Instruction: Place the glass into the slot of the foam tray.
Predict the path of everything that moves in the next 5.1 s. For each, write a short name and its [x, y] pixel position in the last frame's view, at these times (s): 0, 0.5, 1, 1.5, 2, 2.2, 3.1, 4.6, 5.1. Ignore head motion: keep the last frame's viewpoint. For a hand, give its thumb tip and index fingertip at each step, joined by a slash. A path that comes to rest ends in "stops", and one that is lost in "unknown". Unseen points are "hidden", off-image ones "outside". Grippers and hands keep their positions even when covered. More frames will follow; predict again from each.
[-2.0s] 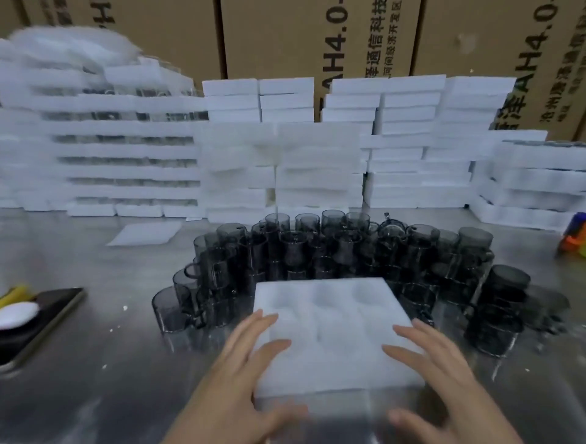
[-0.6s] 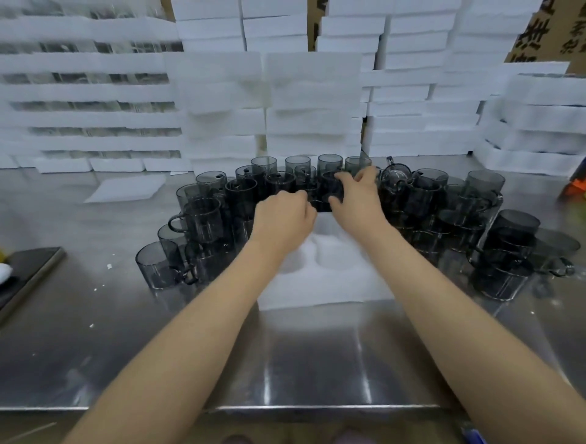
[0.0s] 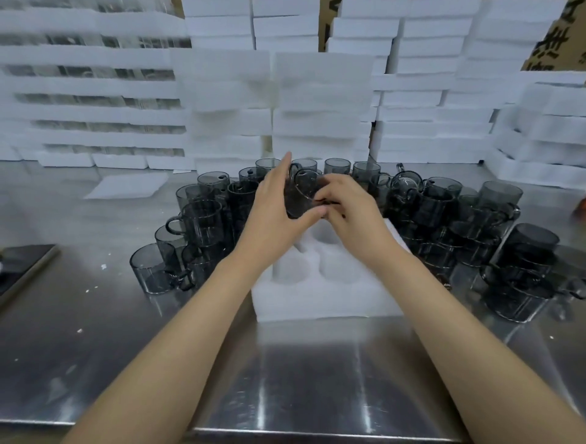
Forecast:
smoked glass mug: [305, 192] [297, 196] [313, 193] [295, 223] [294, 232] stops
smoked glass mug: [432, 205] [432, 205] [432, 205] [432, 205] [432, 205] [432, 205] [384, 173] [330, 227] [329, 236]
left hand: [324, 207]/[290, 155] [315, 209]/[287, 179] [314, 213]/[297, 202] [304, 207]/[299, 182] [280, 207]/[285, 202] [284, 219]/[279, 222] [301, 200]/[300, 180] [303, 220]/[317, 198] [320, 240]/[317, 210]
right hand: [324, 207]/[312, 201] [295, 224]/[303, 176] [306, 223]/[313, 166] [317, 229]/[293, 193] [300, 232]/[290, 212] [295, 245]/[294, 246] [381, 180]/[386, 175] [334, 219]/[332, 206] [327, 230]/[333, 234]

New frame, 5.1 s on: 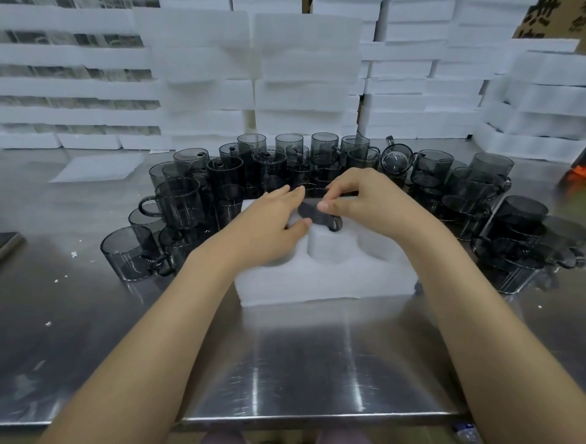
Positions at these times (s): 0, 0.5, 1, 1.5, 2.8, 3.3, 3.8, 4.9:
smoked glass mug: hidden hidden hidden [328, 137] [365, 201] [364, 203] [361, 207] hidden
smoked glass mug: [179, 202] [179, 202] [179, 202] [179, 202] [179, 202] [180, 202] [180, 202] [300, 181]
left hand: [308, 217]/[304, 186] [315, 219]/[310, 177] [315, 217]/[310, 183] [322, 198]/[292, 125] [294, 175]/[286, 152] [196, 150]/[170, 137] [212, 189]/[166, 186] [303, 216]/[299, 155]
right hand: [315, 206]/[322, 210] [316, 221]/[317, 212] [368, 178]/[363, 147] [340, 177]/[324, 142] [356, 192]/[351, 166] [359, 194]/[355, 162] [353, 208]/[352, 191] [299, 208]/[302, 151]

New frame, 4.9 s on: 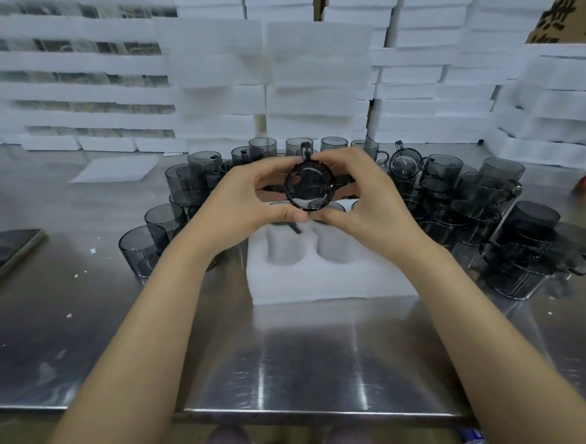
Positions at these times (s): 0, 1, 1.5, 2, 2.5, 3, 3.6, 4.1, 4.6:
smoked glass mug: [309, 184] [284, 238] [282, 246] stops
smoked glass mug: [237, 177] [237, 177] [237, 177] [237, 177] [270, 159] [317, 186] [338, 235] [335, 242] [337, 246]
smoked glass mug: [186, 184] [186, 184] [186, 184] [186, 184] [186, 184] [186, 184] [186, 184] [180, 180] [237, 141]
left hand: [312, 218]/[309, 159] [286, 201]/[264, 233] [280, 234]/[247, 237] [212, 155]/[202, 153] [266, 175]/[264, 168] [309, 209]/[297, 164] [231, 142]/[241, 167] [204, 186]/[188, 168] [241, 156]/[242, 151]
right hand: [308, 210]/[312, 155] [291, 251]/[297, 239] [290, 251]/[279, 239] [288, 260]/[276, 250] [294, 214]/[297, 192] [302, 215]/[304, 155] [333, 254]/[307, 210] [332, 251]/[315, 226] [332, 227]/[316, 217]

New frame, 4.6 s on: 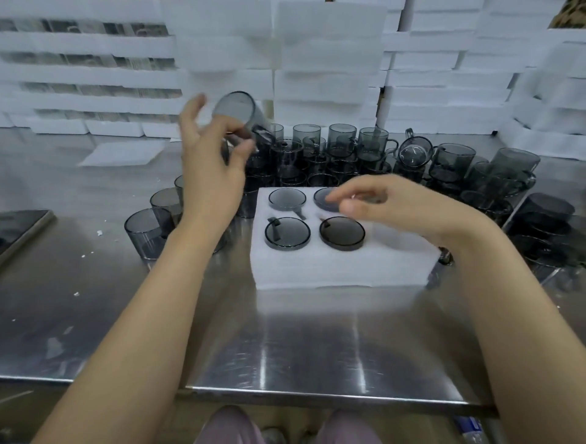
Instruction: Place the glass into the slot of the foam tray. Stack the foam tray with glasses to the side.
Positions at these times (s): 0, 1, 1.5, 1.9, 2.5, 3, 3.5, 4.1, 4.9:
white foam tray: [342, 240] [342, 240] [342, 240] [342, 240] [342, 240] [342, 240] [342, 240] [336, 238] [432, 97]
smoked glass mug: [287, 200] [287, 200] [287, 200] [287, 200] [287, 200] [287, 200] [287, 200] [287, 200] [434, 69]
smoked glass mug: [328, 199] [328, 199] [328, 199] [328, 199] [328, 199] [328, 199] [328, 199] [328, 199] [465, 74]
smoked glass mug: [287, 233] [287, 233] [287, 233] [287, 233] [287, 233] [287, 233] [287, 233] [287, 233] [425, 80]
smoked glass mug: [342, 233] [342, 233] [342, 233] [342, 233] [342, 233] [342, 233] [342, 233] [342, 233] [456, 86]
smoked glass mug: [243, 119] [316, 168] [347, 175] [406, 216] [401, 224] [400, 225] hidden hidden hidden
left hand: [247, 139]/[248, 134] [330, 198]/[308, 146] [337, 213]/[317, 170] [358, 245]/[360, 222] [357, 245]/[361, 219] [357, 244]/[361, 220] [344, 195]/[347, 223] [251, 135]/[275, 171] [350, 213]/[330, 230]
right hand: [337, 212]/[321, 203] [336, 180]/[344, 148] [318, 188]/[337, 130] [391, 215]/[367, 188] [384, 234]/[366, 206] [375, 244]/[368, 214] [343, 200]/[332, 182] [332, 277]/[353, 251] [442, 107]/[453, 93]

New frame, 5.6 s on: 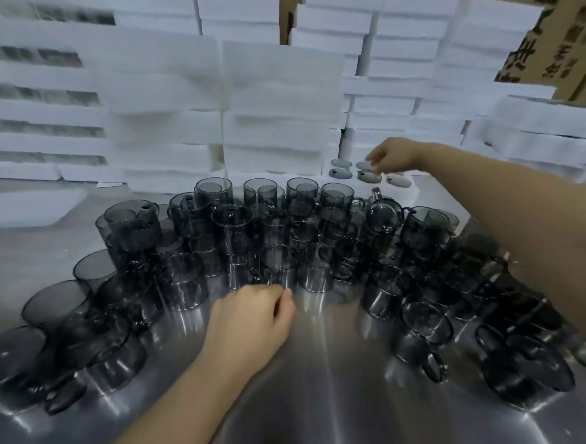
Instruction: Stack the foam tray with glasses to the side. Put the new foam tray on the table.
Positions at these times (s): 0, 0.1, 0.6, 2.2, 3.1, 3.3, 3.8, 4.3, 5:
white foam tray: [284, 64] [284, 64] [284, 64] outside [299, 339] [297, 341] [297, 349] stops
smoked glass mug: [103, 352] [103, 352] [103, 352] [103, 352] [103, 352] [103, 352] [98, 351] [94, 350] [258, 252]
left hand: [287, 286]/[268, 319] [286, 286]/[269, 321] [292, 286]/[271, 317] [163, 213]/[192, 222] [211, 276]/[237, 266] [211, 270]/[233, 265] [143, 267]/[116, 269] [138, 338]/[135, 324] [231, 280]/[238, 304]
right hand: [380, 172]/[369, 162] [380, 149]/[368, 147] [349, 142]/[333, 140] outside [316, 373]/[320, 361] [299, 381]/[322, 372] [250, 299]/[257, 316] [258, 291]/[254, 307] [279, 268]/[275, 237]

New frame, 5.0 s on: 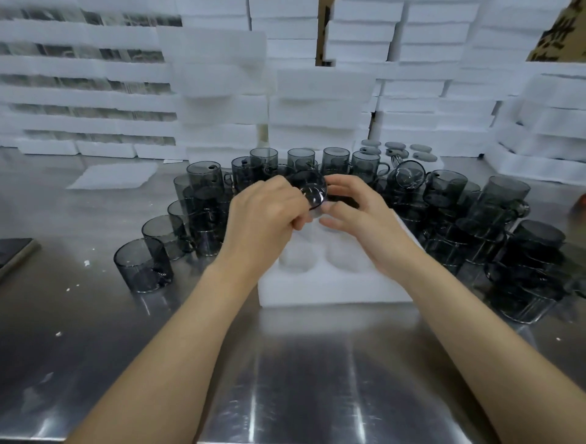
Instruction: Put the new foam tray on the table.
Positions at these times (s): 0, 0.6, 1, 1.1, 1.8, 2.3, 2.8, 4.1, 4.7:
smoked glass mug: [307, 189] [306, 186] [297, 205] [296, 209] [293, 212] [290, 220] stops
smoked glass mug: [210, 233] [210, 233] [210, 233] [210, 233] [210, 233] [210, 233] [206, 238] [317, 193] [341, 183]
left hand: [285, 212]/[293, 224] [315, 209]/[283, 200] [284, 199]/[291, 217] [280, 189]/[284, 203] [277, 193]/[284, 201] [280, 205]/[279, 215] [235, 209]/[205, 223] [293, 211]/[292, 153] [329, 227]/[322, 180]
right hand: [322, 204]/[319, 180] [329, 183]/[335, 178] [303, 209]/[310, 165] [302, 216]/[293, 189] [296, 228]/[289, 196] [298, 227]/[281, 213] [299, 225]/[287, 219] [305, 221]/[320, 166] [327, 190]/[347, 155]

